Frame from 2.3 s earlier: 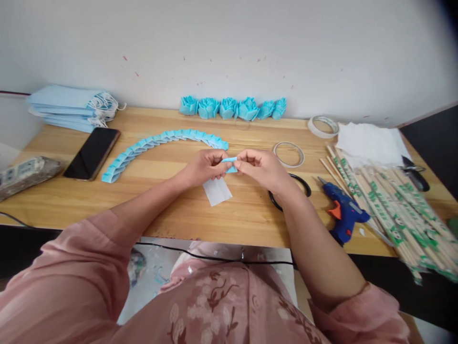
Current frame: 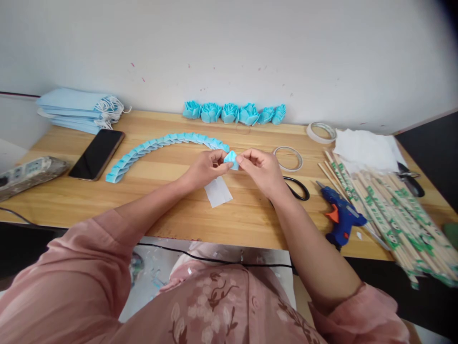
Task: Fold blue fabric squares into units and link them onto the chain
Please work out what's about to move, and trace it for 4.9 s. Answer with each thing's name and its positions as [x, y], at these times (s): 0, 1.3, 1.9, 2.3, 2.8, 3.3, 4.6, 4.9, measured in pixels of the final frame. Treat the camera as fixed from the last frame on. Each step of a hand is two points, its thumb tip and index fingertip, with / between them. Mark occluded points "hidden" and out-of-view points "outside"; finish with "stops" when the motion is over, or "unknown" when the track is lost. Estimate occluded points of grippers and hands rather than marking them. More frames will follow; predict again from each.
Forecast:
blue folded fabric square: [231, 160] [235, 162] [237, 159] [235, 155] [232, 150] [234, 152] [235, 154] [237, 157]
left hand: [235, 165]/[224, 168] [235, 164]/[225, 171] [233, 166]/[227, 169] [227, 158]/[221, 162] [223, 153]/[220, 157] [225, 155]/[221, 159] [226, 158]/[221, 160] [227, 159]/[222, 163]
right hand: [235, 158]/[238, 165] [233, 160]/[236, 164] [232, 163]/[238, 168] [280, 127]/[273, 137] [282, 168]/[278, 167] [261, 173]/[260, 172] [266, 167]/[264, 168] [268, 169]/[264, 165]

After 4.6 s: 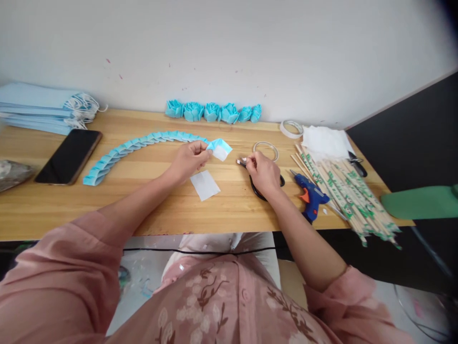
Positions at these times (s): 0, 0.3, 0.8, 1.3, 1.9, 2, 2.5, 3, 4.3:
blue folded fabric square: [220, 149] [221, 151] [227, 165] [226, 163] stops
small white tape piece: hidden [246, 163] [242, 181] [234, 181] [233, 183] [233, 183] [233, 184] [239, 190] [223, 193]
left hand: [211, 153]/[207, 156] [213, 154]/[207, 157] [218, 166]/[214, 168] [221, 164]/[214, 166] [221, 164]/[217, 167] [221, 164]/[216, 167] [223, 163]/[216, 168] [218, 160]/[213, 164] [221, 166]/[216, 170]
right hand: [248, 160]/[246, 162] [250, 161]/[246, 158] [248, 180]/[239, 174] [257, 180]/[235, 170] [243, 181]/[227, 168] [242, 181]/[226, 167] [234, 182]/[222, 167] [239, 189]/[228, 169] [226, 191]/[219, 177]

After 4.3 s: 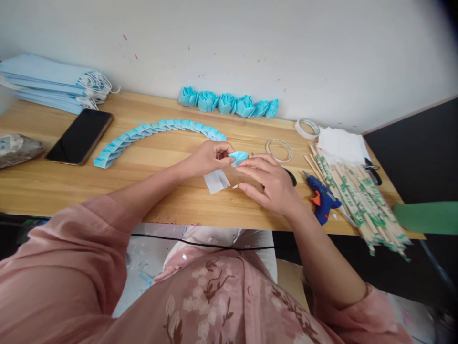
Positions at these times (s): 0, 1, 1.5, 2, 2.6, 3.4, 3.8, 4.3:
blue folded fabric square: [238, 158] [239, 156] [238, 155] [238, 152] [237, 148] [237, 149] stops
small white tape piece: [235, 187] [231, 184] [228, 184] [227, 182] [257, 158] [244, 166] stops
left hand: [235, 160]/[229, 163] [236, 160]/[232, 165] [235, 160]/[231, 165] [232, 156]/[230, 161] [234, 153]/[228, 157] [234, 153]/[228, 161] [238, 155]/[228, 163] [236, 133]/[227, 159]
right hand: [239, 186]/[232, 171] [235, 182]/[233, 168] [232, 182]/[231, 167] [230, 180]/[229, 163] [259, 158]/[250, 159] [245, 166]/[235, 157] stops

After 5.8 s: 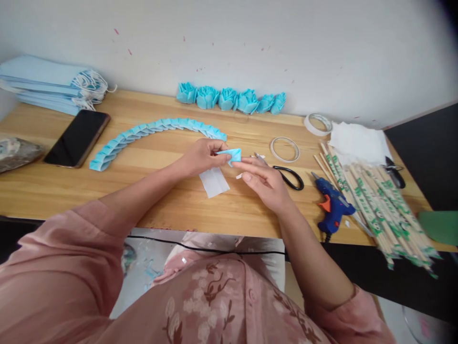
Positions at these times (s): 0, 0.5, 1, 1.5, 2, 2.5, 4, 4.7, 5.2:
small white tape piece: [239, 177] [243, 173] [253, 169] [249, 173] [248, 172] [236, 184] [228, 178] [228, 179] [255, 164]
right hand: [241, 175]/[231, 165] [245, 172]/[233, 162] [254, 168]/[240, 157] [250, 172]/[236, 164] [250, 171]/[237, 162] [241, 186]/[229, 175] [233, 179]/[226, 169] [234, 179]/[227, 169] [258, 164]/[244, 157]

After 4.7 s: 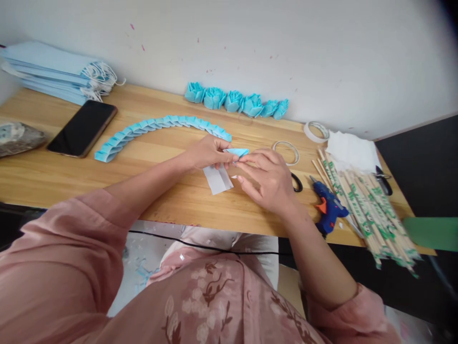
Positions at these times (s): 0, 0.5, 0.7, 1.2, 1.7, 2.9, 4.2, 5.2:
small white tape piece: [234, 177] [262, 163] [253, 169] [245, 169] [246, 169] [251, 169] [248, 172] [248, 173]
left hand: [240, 159]/[230, 163] [238, 156]/[236, 158] [240, 157]/[235, 159] [240, 155]/[233, 156] [239, 154]/[231, 158] [240, 137]/[233, 150] [233, 153]/[233, 156] [241, 159]/[239, 151]
right hand: [240, 178]/[233, 167] [265, 163]/[251, 156] [253, 168]/[240, 163] [247, 168]/[237, 160] [247, 169]/[238, 159] [253, 168]/[243, 155] [251, 170]/[237, 160] [250, 171]/[236, 161]

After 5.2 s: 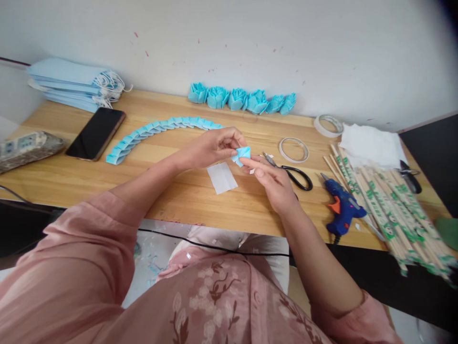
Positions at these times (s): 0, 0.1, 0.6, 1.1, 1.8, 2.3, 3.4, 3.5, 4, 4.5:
blue folded fabric square: [242, 156] [242, 156] [242, 155] [244, 156] [247, 152] [246, 152] [246, 161] stops
small white tape piece: [252, 172] [252, 171] [252, 172] [252, 171] [254, 170] [253, 170] [243, 154] [240, 153] [247, 147] [244, 148]
left hand: [244, 158]/[242, 150] [243, 157]/[242, 150] [244, 156]/[244, 150] [242, 158]/[248, 144] [247, 156]/[235, 165] [246, 159]/[235, 167] [241, 165]/[234, 168] [240, 167]/[236, 170] [245, 160]/[238, 164] [247, 162]/[239, 168]
right hand: [253, 170]/[240, 160] [254, 170]/[240, 160] [254, 170]/[241, 160] [254, 170]/[243, 157] [256, 170]/[247, 154] [255, 170]/[246, 155] [247, 150]/[255, 129] [242, 149]/[251, 129] [252, 145]/[255, 132] [249, 147]/[254, 132]

